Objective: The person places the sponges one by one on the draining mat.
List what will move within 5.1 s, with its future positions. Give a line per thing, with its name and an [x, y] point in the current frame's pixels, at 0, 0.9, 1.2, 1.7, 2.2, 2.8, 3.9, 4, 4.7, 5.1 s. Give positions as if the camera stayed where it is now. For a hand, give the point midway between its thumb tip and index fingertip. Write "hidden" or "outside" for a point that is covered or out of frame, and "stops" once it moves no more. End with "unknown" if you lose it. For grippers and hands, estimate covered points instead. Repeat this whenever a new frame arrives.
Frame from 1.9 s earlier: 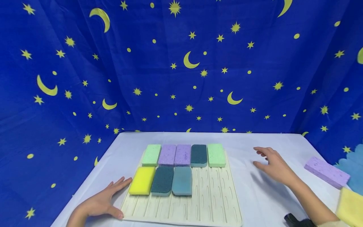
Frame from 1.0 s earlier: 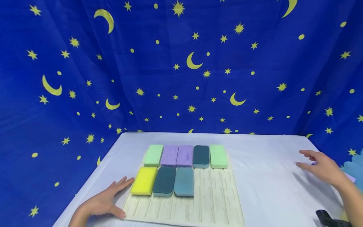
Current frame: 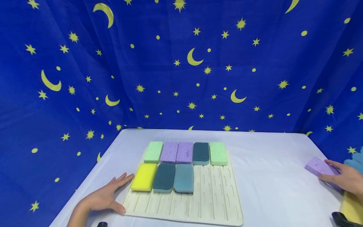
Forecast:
purple sponge: [326, 173] [309, 171] [301, 169] [290, 168] [278, 166] [264, 169] [239, 176] [238, 177] [229, 183] [223, 182]
right hand: [323, 168] [308, 166] [301, 163] [290, 162] [277, 162] [262, 163] [234, 169] [232, 170] [223, 175] [217, 174]

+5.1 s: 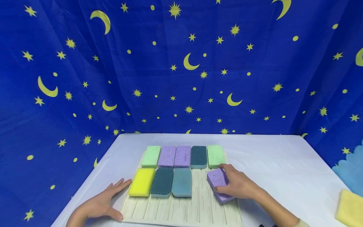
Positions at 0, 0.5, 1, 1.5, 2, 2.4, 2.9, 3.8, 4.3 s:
purple sponge: [221, 185] [212, 186] [206, 184] [202, 184] stops
right hand: [215, 177] [208, 177] [203, 176] [201, 177] [202, 184] [201, 184] [203, 184] [250, 179] [283, 176]

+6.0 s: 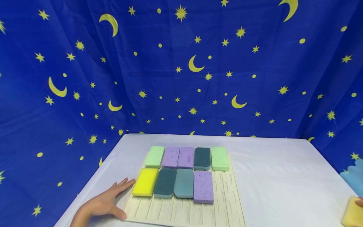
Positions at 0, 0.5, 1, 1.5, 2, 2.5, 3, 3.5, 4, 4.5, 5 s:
pale yellow sponge: hidden hidden [339, 205] [325, 200] [304, 195] [292, 191] [279, 189] [265, 189] [250, 187] [240, 187] [233, 187]

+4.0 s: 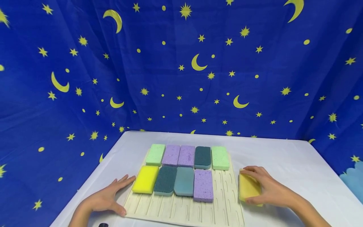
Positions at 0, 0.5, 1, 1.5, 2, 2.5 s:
pale yellow sponge: [251, 187] [241, 187] [234, 187] [227, 186] [223, 186] [224, 186]
right hand: [241, 185] [232, 184] [225, 185] [218, 185] [215, 187] [219, 185]

